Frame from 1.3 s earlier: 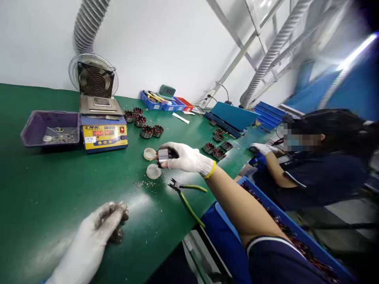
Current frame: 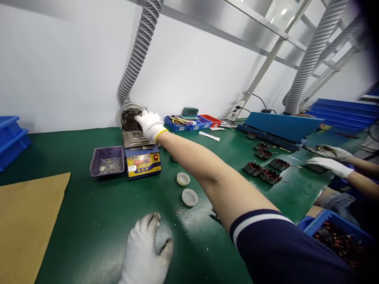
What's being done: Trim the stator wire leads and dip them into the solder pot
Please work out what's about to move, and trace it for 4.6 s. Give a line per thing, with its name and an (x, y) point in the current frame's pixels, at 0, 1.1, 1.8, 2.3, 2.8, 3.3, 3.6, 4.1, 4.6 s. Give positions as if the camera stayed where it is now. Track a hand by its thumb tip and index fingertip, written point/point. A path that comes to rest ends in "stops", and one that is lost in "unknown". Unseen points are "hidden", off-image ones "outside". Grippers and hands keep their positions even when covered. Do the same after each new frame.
copper-wound stator: hidden (148, 135) (169, 253) (169, 256) (171, 269) (169, 272) (170, 274) (179, 274) (184, 277)
green-handled wire cutters: (216, 215) (216, 215) (216, 215) (235, 230) (222, 260) (223, 261) (224, 261) (222, 262) (229, 271)
left hand: (162, 236)/(159, 217) (168, 237)/(152, 207) (186, 257)/(167, 239) (191, 263)/(163, 239) (185, 282)/(168, 243) outside/(166, 244) outside/(168, 245) outside/(175, 247) outside/(182, 252)

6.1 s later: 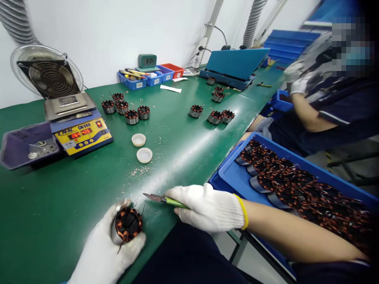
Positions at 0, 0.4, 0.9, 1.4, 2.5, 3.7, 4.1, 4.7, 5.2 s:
copper-wound stator: (127, 224) (128, 227) (129, 227) (129, 227) (114, 270) (125, 276) (126, 283) (112, 210) (120, 212)
green-handled wire cutters: (166, 200) (166, 207) (166, 205) (164, 204) (148, 198) (157, 216) (174, 221) (166, 168) (170, 169)
left hand: (142, 228)/(129, 203) (143, 230)/(131, 203) (146, 228)/(131, 204) (145, 232)/(131, 205) (125, 262)/(133, 240) (135, 270)/(135, 267) (146, 250)/(136, 267) (113, 209)/(117, 192) (136, 233)/(95, 183)
right hand: (180, 212)/(168, 204) (182, 221)/(179, 219) (181, 219)/(179, 218) (178, 218)/(178, 217) (162, 208)/(143, 190) (170, 228)/(149, 213) (186, 239)/(178, 230) (163, 193)/(162, 168) (122, 224)/(112, 187)

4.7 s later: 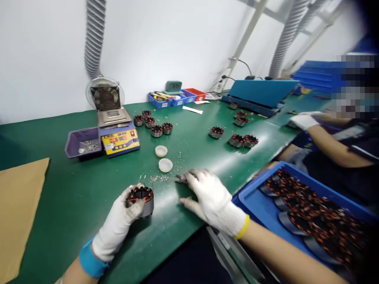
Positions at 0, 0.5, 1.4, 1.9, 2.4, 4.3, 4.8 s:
copper-wound stator: (140, 201) (147, 204) (118, 101) (119, 100) (147, 149) (281, 199) hidden
left hand: (145, 199)/(143, 189) (159, 225)/(129, 177) (155, 218)/(151, 191) (153, 217)/(150, 191) (136, 194)/(135, 182) unknown
right hand: (182, 200)/(183, 178) (148, 214)/(146, 180) (122, 110)/(116, 94) (123, 110)/(117, 93) (144, 162)/(144, 135) (279, 200)/(279, 201) (130, 137)/(127, 123)

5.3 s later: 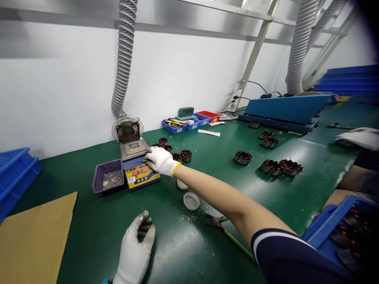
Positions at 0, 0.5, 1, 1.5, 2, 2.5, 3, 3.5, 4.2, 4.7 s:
small metal scraper: hidden hidden (147, 143) (142, 140) (140, 140) (140, 141) (140, 141) (141, 143) (137, 143) (141, 144)
right hand: (146, 162)/(145, 159) (148, 137)/(147, 136) (147, 141)/(146, 141) (145, 140)/(144, 140) (144, 139)/(142, 139) (145, 139)/(143, 139) (145, 141)/(141, 141) (146, 143)/(142, 142) (142, 145)/(141, 143) (147, 145)/(144, 143)

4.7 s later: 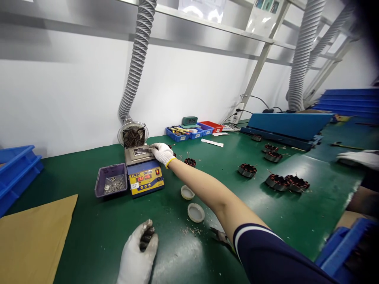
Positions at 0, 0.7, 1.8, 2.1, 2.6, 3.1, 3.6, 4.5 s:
small metal scraper: (146, 148) (150, 146) (143, 147) (144, 147) (147, 147) (138, 150) (123, 164) (148, 149)
right hand: (152, 150)/(149, 148) (153, 145)/(151, 144) (145, 148)/(147, 150) (147, 146)/(148, 149) (150, 147)/(150, 147) (144, 147)/(145, 151) (125, 163)/(126, 162) (153, 147)/(153, 147)

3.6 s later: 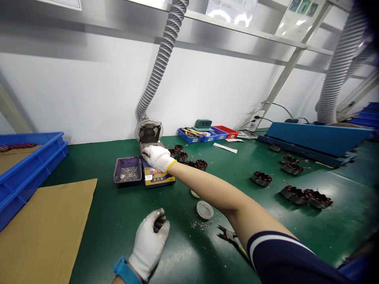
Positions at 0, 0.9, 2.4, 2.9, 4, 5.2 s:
copper-wound stator: (201, 165) (201, 165) (201, 165) (201, 165) (204, 163) outside
small metal scraper: (140, 156) (163, 145) hidden (147, 146) hidden hidden
left hand: (166, 221)/(164, 212) (166, 219)/(162, 211) (167, 220)/(163, 211) (167, 220)/(164, 211) (170, 217)/(158, 208) outside/(180, 235)
right hand: (142, 155)/(143, 154) (168, 144)/(167, 143) unknown

